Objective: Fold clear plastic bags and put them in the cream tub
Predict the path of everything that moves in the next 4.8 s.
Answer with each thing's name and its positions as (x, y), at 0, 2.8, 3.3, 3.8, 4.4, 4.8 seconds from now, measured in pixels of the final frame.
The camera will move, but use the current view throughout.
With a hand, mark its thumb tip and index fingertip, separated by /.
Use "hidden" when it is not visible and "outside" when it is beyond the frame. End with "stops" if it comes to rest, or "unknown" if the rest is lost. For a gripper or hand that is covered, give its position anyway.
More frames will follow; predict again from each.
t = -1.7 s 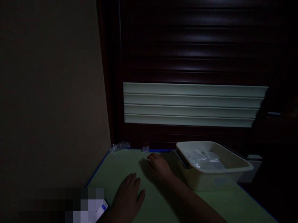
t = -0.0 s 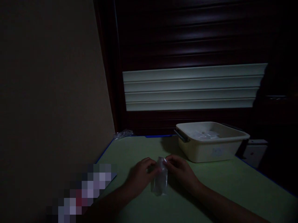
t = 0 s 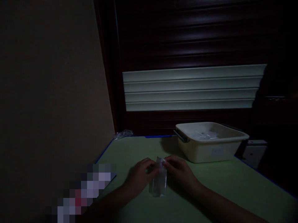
clear plastic bag: (159, 177) (161, 166) (159, 166) (159, 185) (158, 172) (157, 168)
left hand: (157, 167)/(158, 169) (150, 155)/(144, 158) unknown
right hand: (162, 161)/(163, 167) (168, 156)/(175, 159) (173, 151)/(176, 153) (169, 153)/(168, 149) (171, 153)/(176, 155) (176, 150)/(177, 149)

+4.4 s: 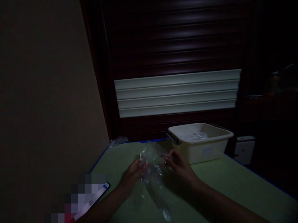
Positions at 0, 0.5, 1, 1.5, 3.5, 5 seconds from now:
clear plastic bag: (151, 178) (150, 173) (155, 178) (157, 188) (152, 191) (159, 189)
left hand: (147, 163)/(148, 159) (142, 160)/(140, 164) (144, 165)/(143, 170) (141, 156)/(148, 174) (143, 171)/(137, 174) (155, 191)/(145, 169)
right hand: (164, 157)/(169, 159) (169, 154)/(170, 152) (163, 158)/(164, 157) (160, 163)/(160, 162) (171, 153)/(172, 152) (173, 170)/(170, 164)

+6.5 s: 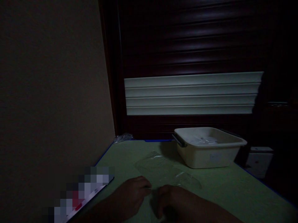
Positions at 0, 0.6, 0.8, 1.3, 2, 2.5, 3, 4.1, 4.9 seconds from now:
clear plastic bag: (163, 179) (159, 184) (158, 184) (159, 184) (158, 184) (158, 184) (159, 182) (159, 190) (160, 189)
left hand: (143, 196)/(154, 198) (144, 200)/(150, 193) (146, 194)/(148, 192) (147, 189)/(150, 183) (148, 206)/(150, 211) (147, 206)/(146, 212) (140, 212)/(146, 213) (147, 193)/(150, 179) (143, 188)/(147, 185)
right hand: outside (157, 194)/(160, 193) (158, 186)/(161, 186) (159, 180)/(161, 180) (163, 189)/(160, 195) (174, 185)/(167, 187) outside (162, 175)/(158, 176) (163, 203)/(149, 196)

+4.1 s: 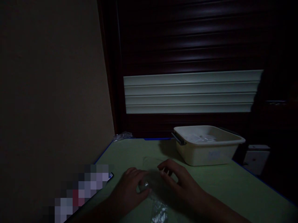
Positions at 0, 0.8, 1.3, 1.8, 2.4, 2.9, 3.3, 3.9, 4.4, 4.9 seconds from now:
clear plastic bag: (158, 187) (159, 186) (159, 187) (157, 187) (161, 181) (163, 183) (163, 182) (166, 185) (163, 179) (160, 188)
left hand: (146, 190)/(149, 176) (143, 185)/(147, 182) (138, 204)/(142, 204) (139, 204)/(145, 205) (140, 205)/(148, 209) (142, 191)/(150, 190) (140, 186)/(146, 181) (143, 190)/(149, 196) (143, 206)/(155, 205) (146, 194)/(154, 180)
right hand: (161, 172)/(157, 174) (162, 199)/(148, 193) (161, 193)/(156, 196) unknown

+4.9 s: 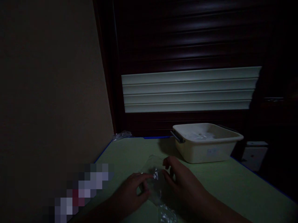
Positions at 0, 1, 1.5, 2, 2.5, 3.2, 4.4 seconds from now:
clear plastic bag: (159, 186) (159, 186) (158, 182) (158, 178) (156, 179) stops
left hand: (146, 192)/(153, 178) (149, 204)/(146, 208) (146, 206)/(148, 210) (146, 212)/(151, 210) (148, 214)/(157, 207) (154, 222)/(157, 208) (156, 214)/(159, 211)
right hand: (164, 173)/(163, 172) (171, 180)/(166, 182) outside outside (165, 186)/(164, 180) (167, 196)/(162, 189) (163, 178)/(162, 182)

